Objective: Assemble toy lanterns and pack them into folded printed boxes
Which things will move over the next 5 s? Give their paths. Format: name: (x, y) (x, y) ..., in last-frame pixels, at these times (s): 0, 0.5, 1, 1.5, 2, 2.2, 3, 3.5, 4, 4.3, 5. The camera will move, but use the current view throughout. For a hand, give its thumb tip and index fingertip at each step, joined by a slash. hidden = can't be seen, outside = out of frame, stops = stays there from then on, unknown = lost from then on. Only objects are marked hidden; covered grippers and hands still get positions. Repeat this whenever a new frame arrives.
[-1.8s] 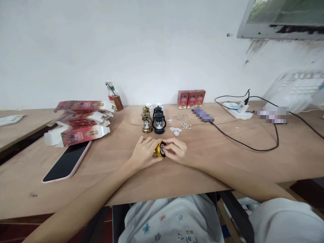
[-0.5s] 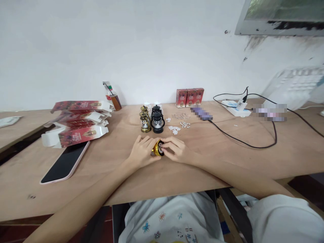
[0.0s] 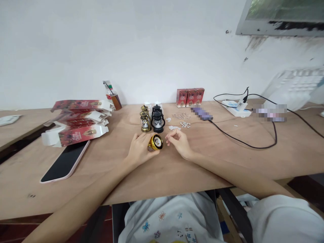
shiny gold toy lantern: (154, 142) (154, 140) (141, 135) (140, 130) (142, 129) (139, 127) stops
red printed lantern box: (182, 98) (182, 98) (182, 98) (182, 98) (182, 98) (182, 98) (179, 97) (182, 99) (171, 123) (159, 139) (161, 137)
left hand: (157, 147)/(156, 136) (160, 144)/(167, 143) (157, 142)/(161, 138) (152, 142)/(158, 139) (143, 140)/(156, 136) (146, 146)/(159, 140) (163, 152)/(165, 153) (163, 152)/(165, 152) (164, 145)/(160, 134) (158, 139)/(154, 132) (160, 143)/(149, 131)
right hand: (167, 138)/(170, 138) (164, 144)/(161, 149) (172, 140)/(180, 144) (192, 127)/(193, 123) (181, 117)/(183, 120) (182, 117)/(184, 118) (177, 103)/(180, 90) (182, 102)/(183, 93) (190, 118)/(188, 112) (177, 139)/(173, 125) (178, 147)/(178, 129)

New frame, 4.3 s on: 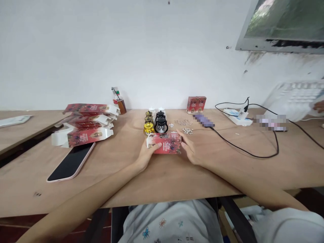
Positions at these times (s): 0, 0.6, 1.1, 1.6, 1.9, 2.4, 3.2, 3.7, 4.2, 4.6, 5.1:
red printed lantern box: (165, 143) (166, 141) (163, 139) (163, 139) (166, 142) (167, 145) (131, 96) (152, 85) (163, 98) (159, 101) (157, 102)
red toy lantern: hidden hidden hidden hidden hidden hidden (187, 135) (189, 143) stops
left hand: (163, 143)/(158, 137) (164, 147)/(154, 135) (157, 140)/(150, 132) (156, 140)/(152, 131) (159, 143)/(155, 134) (160, 144)/(159, 135) (133, 100)/(116, 85) (164, 97)/(146, 68) (168, 107)/(165, 87) (164, 111)/(162, 90) (163, 109)/(159, 90)
right hand: (181, 144)/(177, 131) (181, 152)/(182, 134) (188, 149)/(184, 146) (182, 145)/(182, 145) (186, 145)/(183, 148) (183, 147)/(186, 149) (198, 119)/(198, 121) (190, 132)/(192, 131) (170, 101)/(172, 102) (168, 97)/(170, 97) (164, 103)/(164, 98)

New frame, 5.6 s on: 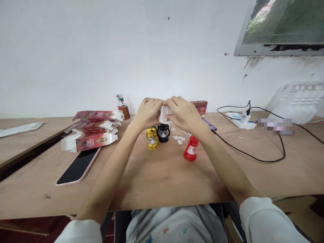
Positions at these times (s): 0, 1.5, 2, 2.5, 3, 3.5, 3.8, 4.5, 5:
red printed lantern box: (164, 113) (163, 106) (147, 105) (81, 163) (71, 165) (68, 165) stops
red toy lantern: (191, 148) (191, 148) (191, 148) (190, 150) (188, 149) (173, 150) (172, 144) (163, 147) (162, 143)
left hand: (164, 116)/(166, 107) (153, 102)/(161, 100) (136, 104)/(143, 98) (72, 166)/(80, 159) (72, 164)/(72, 163) (124, 159)/(123, 146) (169, 151)/(163, 137) (157, 141)/(157, 143) (159, 142)/(153, 141)
right hand: (170, 113)/(165, 108) (170, 108)/(168, 111) (172, 112)/(163, 105) (186, 143)/(180, 130) (191, 151)/(185, 144) (175, 151)/(176, 142) (176, 143)/(178, 141) (182, 138)/(177, 146) (184, 138)/(181, 142)

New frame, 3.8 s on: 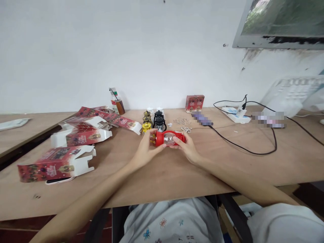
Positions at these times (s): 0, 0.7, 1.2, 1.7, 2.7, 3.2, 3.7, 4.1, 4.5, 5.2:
red toy lantern: (169, 139) (159, 142) (158, 138) (161, 140) (162, 141) (165, 145) (159, 147) (154, 144) (159, 152) (163, 155)
thin wire lantern handle: hidden (176, 142) (175, 138) (176, 135) (179, 133) (186, 120) hidden hidden hidden hidden
small white battery cover: hidden hidden hidden hidden hidden hidden (151, 143) (154, 144) (162, 152) (166, 155)
left hand: (165, 146)/(159, 132) (153, 136)/(153, 138) (155, 137)/(149, 136) (160, 141)/(151, 139) (158, 142)/(152, 140) (162, 147)/(157, 141) (162, 148)/(154, 137) (161, 149)/(155, 133) (163, 154)/(163, 143) (165, 161)/(167, 146)
right hand: (173, 139)/(174, 137) (178, 133)/(174, 141) (180, 133)/(178, 137) (175, 140)/(174, 143) (181, 134)/(180, 140) (184, 120)/(186, 122) (178, 122)/(182, 120) (177, 120)/(180, 117) (170, 148)/(170, 148) (174, 146)/(171, 149)

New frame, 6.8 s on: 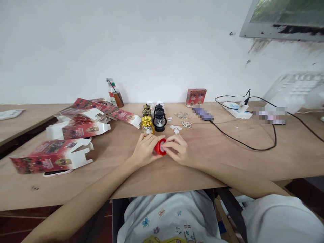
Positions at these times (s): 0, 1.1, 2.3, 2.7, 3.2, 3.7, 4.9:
red toy lantern: (160, 146) (161, 151) (160, 154) (161, 152) (162, 151) (161, 148) (158, 146)
small white battery cover: (163, 146) (163, 151) (164, 155) (174, 140) (182, 127) hidden hidden
left hand: (164, 150)/(164, 138) (166, 156)/(167, 142) (165, 158)/(167, 147) (165, 156)/(168, 142) (165, 156)/(168, 142) (164, 152)/(163, 140) (164, 154)/(164, 138)
right hand: (165, 148)/(162, 148) (165, 158)/(162, 152) (165, 159)/(164, 155) (178, 136)/(175, 138) (183, 125)/(183, 124) (170, 146)/(168, 143) (165, 157)/(164, 147)

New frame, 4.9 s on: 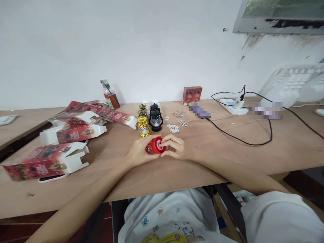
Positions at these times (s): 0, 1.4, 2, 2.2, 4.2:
left hand: (161, 154)/(160, 138) (162, 159)/(164, 145) (163, 160)/(164, 143) (164, 160)/(163, 141) (157, 147)/(167, 145)
right hand: (162, 157)/(160, 147) (164, 152)/(163, 154) (165, 152)/(162, 153) (166, 151)/(164, 151) (193, 116)/(193, 120)

